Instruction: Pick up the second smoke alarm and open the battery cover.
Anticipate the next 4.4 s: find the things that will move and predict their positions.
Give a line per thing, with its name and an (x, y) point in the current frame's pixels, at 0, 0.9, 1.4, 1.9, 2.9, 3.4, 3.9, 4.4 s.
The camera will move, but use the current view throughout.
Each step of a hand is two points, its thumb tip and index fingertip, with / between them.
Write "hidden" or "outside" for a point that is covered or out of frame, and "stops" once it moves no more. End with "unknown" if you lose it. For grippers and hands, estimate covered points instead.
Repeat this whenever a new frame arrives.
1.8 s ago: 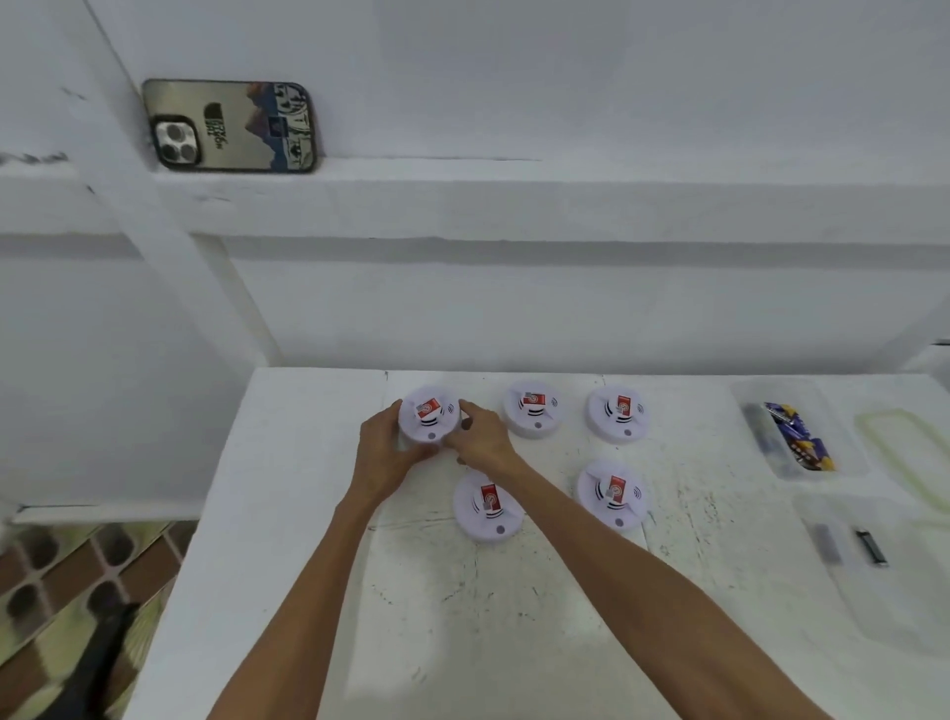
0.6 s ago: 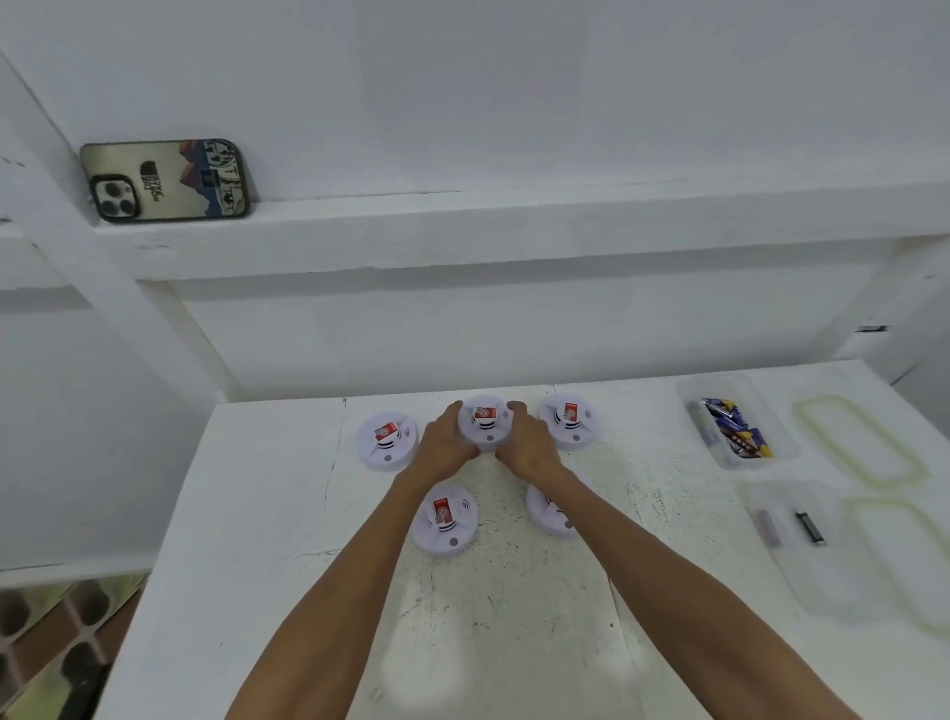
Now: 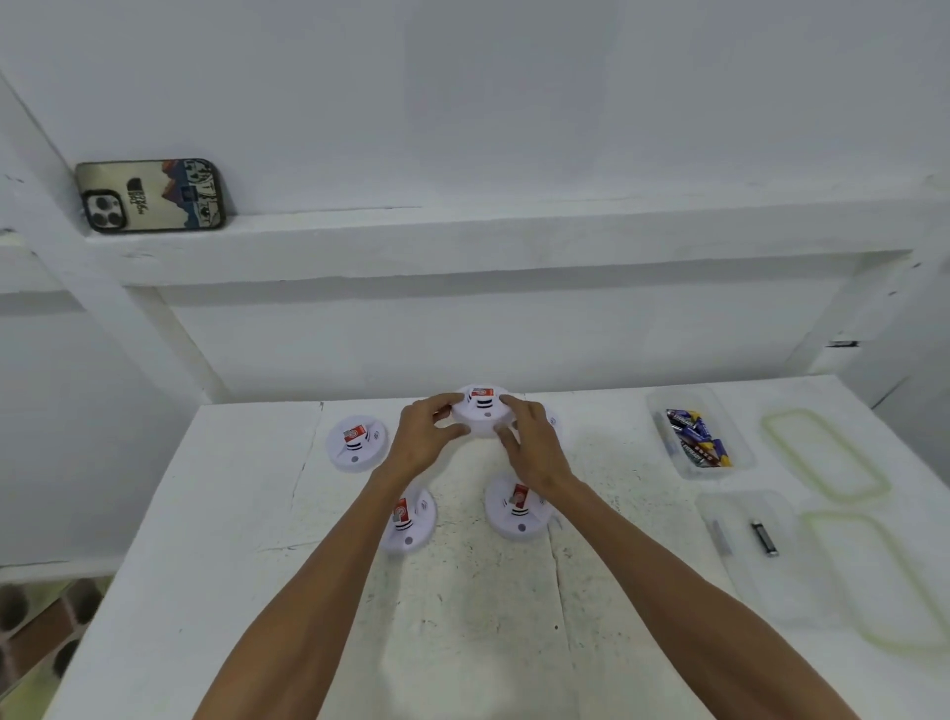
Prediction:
white round smoke alarm: (482, 407) (597, 423) (605, 426) (605, 429) (567, 432) (579, 441) (596, 446) (601, 445)
white plastic battery cover: hidden (598, 420) (611, 423) (612, 427) (624, 451) hidden hidden hidden
black AA battery: hidden hidden hidden hidden (551, 422) (566, 432) (587, 436) (592, 434)
black and red AA battery: hidden hidden hidden hidden (545, 415) (561, 425) (582, 430) (587, 428)
left hand: (465, 432)/(459, 401) (573, 426)/(575, 408) (573, 439)/(577, 410) (581, 439)/(577, 412) (540, 447)/(536, 416) (554, 456)/(555, 426) (576, 460)/(573, 428) (584, 460)/(572, 424)
right hand: (501, 423)/(505, 399) (614, 421)/(620, 409) (593, 442)/(613, 410) (593, 445)/(613, 410) (620, 462)/(637, 453) (617, 438)/(619, 432) (608, 436)/(605, 426) (617, 424)/(610, 431)

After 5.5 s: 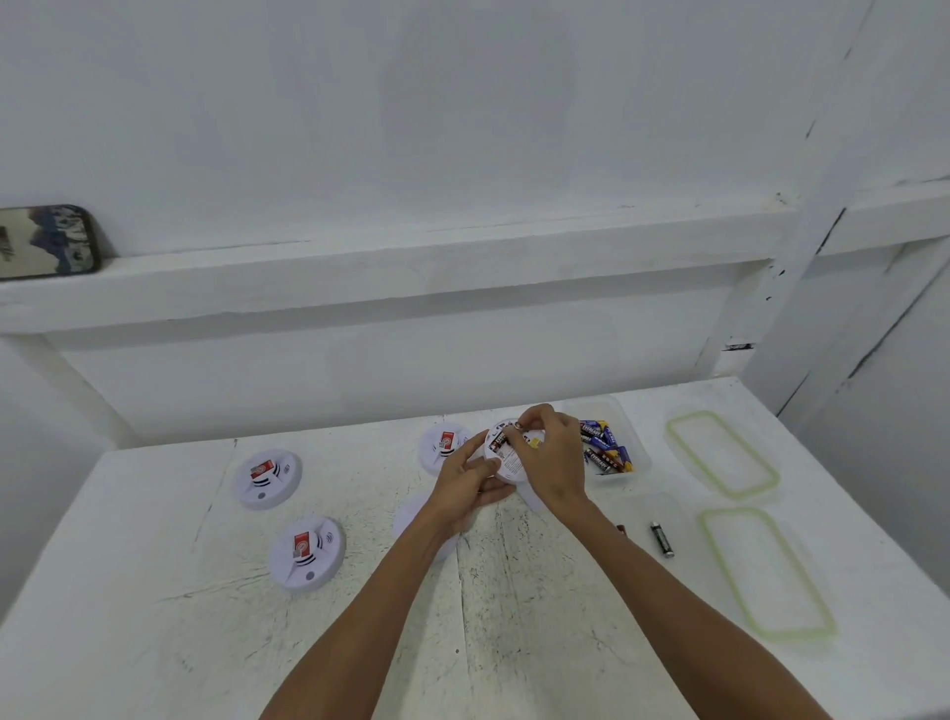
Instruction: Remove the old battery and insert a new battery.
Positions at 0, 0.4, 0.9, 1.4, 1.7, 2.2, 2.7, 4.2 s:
white round smoke alarm: (512, 451) (539, 459) (549, 464) stops
black AA battery: (514, 434) (577, 432) (635, 493) (629, 492) hidden hidden hidden hidden
black and red AA battery: (499, 441) (526, 444) (538, 449) (542, 453) (547, 453) (547, 456) hidden (639, 526)
left hand: (497, 467)/(496, 439) (521, 474)/(516, 446) (531, 480)/(529, 451) (536, 482)/(535, 454) (541, 482)/(541, 454) (553, 489)/(550, 448) (547, 488)/(546, 447) (538, 490)/(530, 455)
right hand: (510, 432)/(520, 426) (568, 445)/(579, 442) (623, 500)/(630, 496) (625, 492)/(630, 499) (574, 470)/(579, 466) (549, 463)/(562, 458) (543, 457)/(545, 443) (629, 527)/(642, 522)

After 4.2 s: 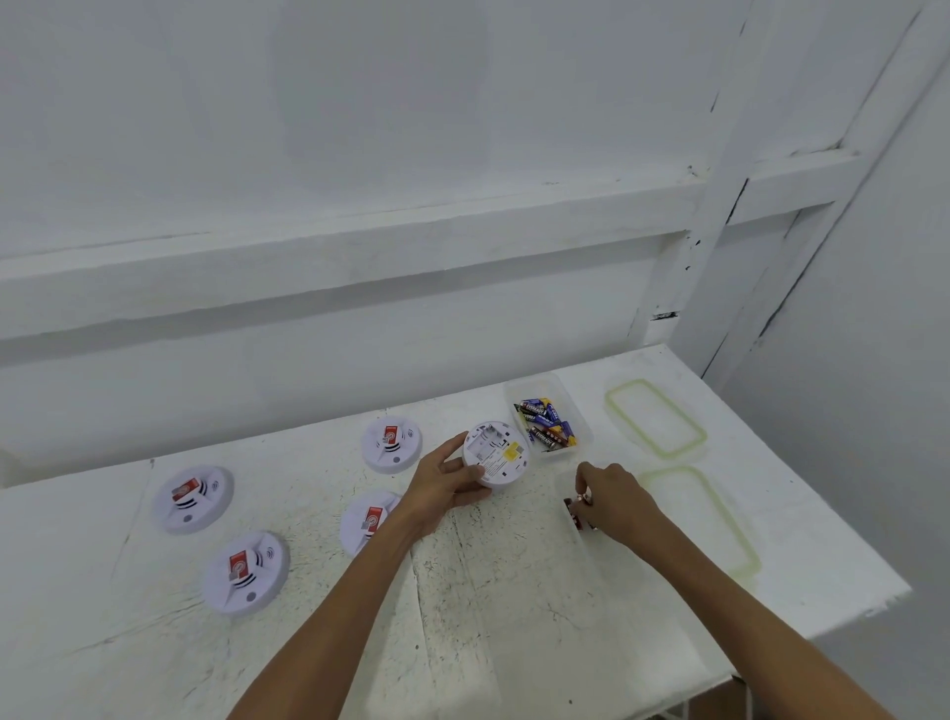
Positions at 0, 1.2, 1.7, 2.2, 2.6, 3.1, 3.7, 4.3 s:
white round smoke alarm: (494, 453) (457, 444) (466, 442) (483, 433) stops
black and red AA battery: (583, 497) (581, 517) stops
gold AA battery: hidden hidden (536, 399) (502, 406) (491, 413) (487, 414) stops
left hand: (485, 475)/(475, 440) (448, 470)/(433, 436) (456, 466)/(442, 431) (474, 459)/(461, 423) stops
right hand: (575, 499)/(587, 492) (533, 430)/(516, 389) (524, 411)/(529, 398) (495, 423)/(495, 406) (482, 432)/(482, 411) (482, 426)/(479, 409) (487, 403)/(491, 387) (490, 398)/(486, 416)

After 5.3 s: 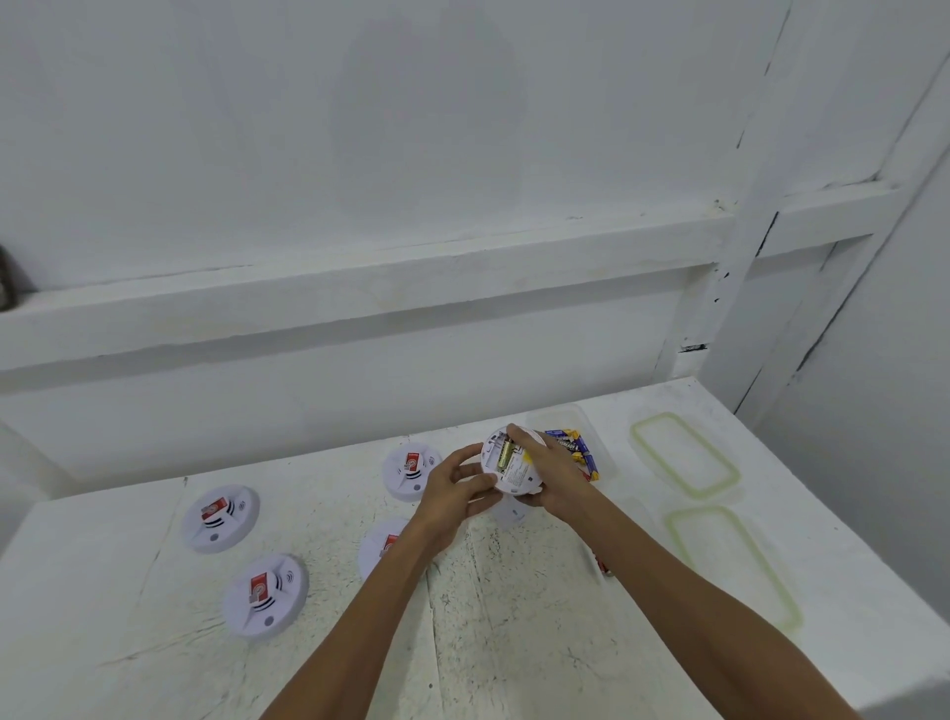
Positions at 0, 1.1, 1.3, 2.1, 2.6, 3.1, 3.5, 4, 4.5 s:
white round smoke alarm: (514, 460) (509, 460) (509, 460) (507, 461) (499, 464) (498, 471) (498, 466) (490, 461) (486, 449)
gold AA battery: (506, 454) (503, 459) (503, 459) (501, 464) (491, 464) (490, 468) (489, 462) (486, 452) (488, 440)
left hand: (495, 481)/(489, 454) (506, 491)/(490, 438) (508, 492)/(490, 438) (501, 489)/(488, 442) (491, 471)/(481, 439) (488, 474)/(481, 442) (481, 468)/(459, 446) (478, 472)/(466, 449) (478, 465)/(473, 451)
right hand: (508, 431)/(509, 435) (500, 436)/(500, 436) (500, 437)/(500, 438) (503, 439)/(517, 437) (492, 442)/(503, 443) (493, 448)/(505, 453) (496, 444)/(499, 452) (505, 452)/(504, 464) (518, 441)/(511, 449)

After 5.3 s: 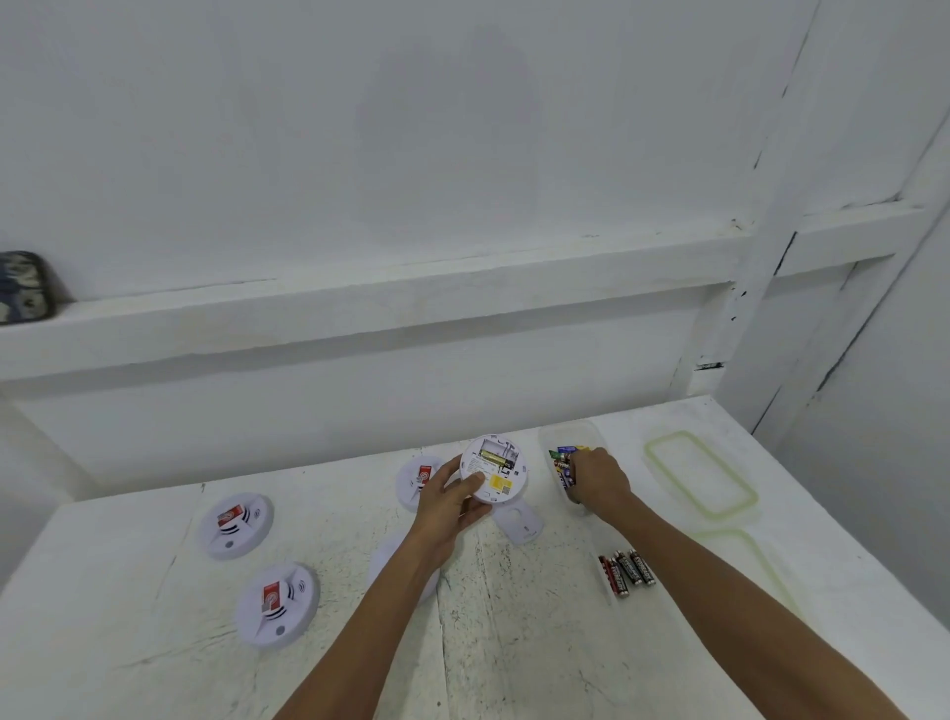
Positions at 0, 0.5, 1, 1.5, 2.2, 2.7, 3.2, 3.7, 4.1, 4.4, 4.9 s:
white round smoke alarm: (493, 468) (492, 465) (493, 475) (484, 472) (479, 453) (483, 455) (478, 453) (477, 458) (477, 458) (474, 473) (481, 463)
black and silver AA battery: hidden (578, 455) (539, 436) (510, 441) (500, 451) (501, 455) (497, 453) (498, 458) (495, 455) (491, 471) (500, 461)
left hand: (481, 477)/(473, 459) (478, 476)/(473, 453) (481, 466)/(483, 460) (486, 468)/(484, 460) (489, 457)/(471, 438) (493, 461)/(476, 443) (500, 460)/(479, 439) (500, 465)/(475, 443) (486, 453)/(478, 448) (478, 482)/(472, 464) (483, 471)/(477, 455)
right hand: (573, 492)/(578, 477) (573, 461)/(574, 459) (538, 431)/(531, 417) (508, 440)/(505, 423) (488, 485)/(499, 424) (492, 486)/(497, 435) (486, 487)/(495, 441) (497, 490)/(498, 437) (502, 481)/(499, 433) (587, 451)/(577, 447) (591, 469)/(587, 464)

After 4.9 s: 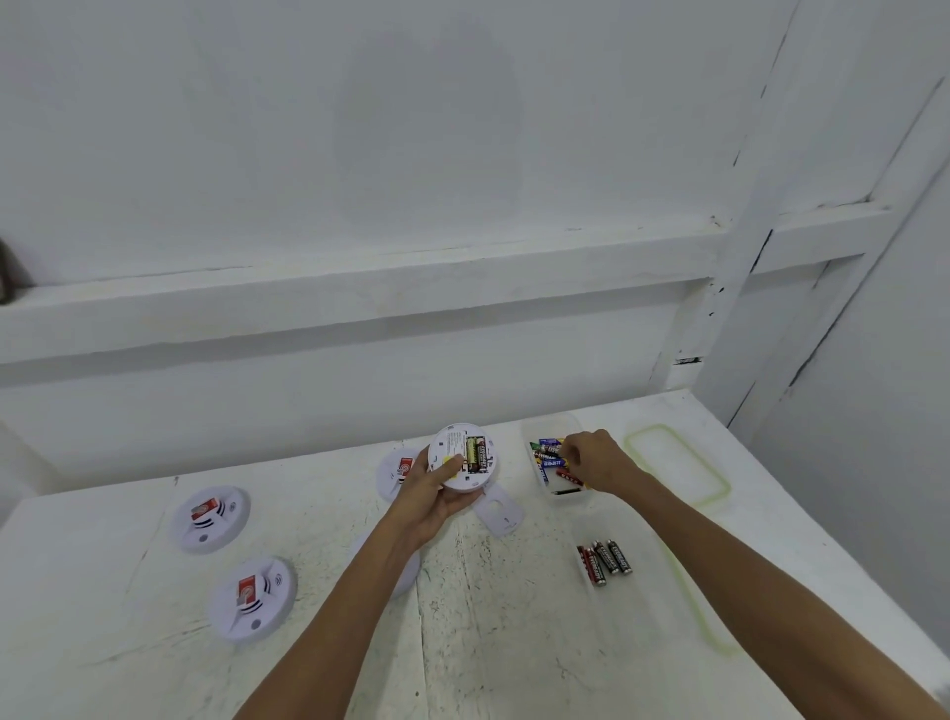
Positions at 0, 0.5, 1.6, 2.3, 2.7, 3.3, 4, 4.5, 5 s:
white round smoke alarm: (462, 456) (463, 455) (473, 451) (465, 456) (473, 467) (485, 475) (479, 465) (488, 460) (494, 462)
gold AA battery: (471, 454) (473, 451) (483, 451) (475, 453) (485, 462) (495, 472) (486, 463) (497, 460) (501, 466)
black and silver AA battery: (481, 454) (484, 450) (494, 453) (486, 457) (494, 468) (503, 480) (496, 466) (506, 461) (511, 468)
left hand: (464, 464)/(458, 449) (460, 474)/(459, 449) (465, 463)/(467, 436) (482, 474)/(464, 446) (487, 475)/(480, 463) (511, 472)/(484, 460) (484, 465)/(479, 460) stops

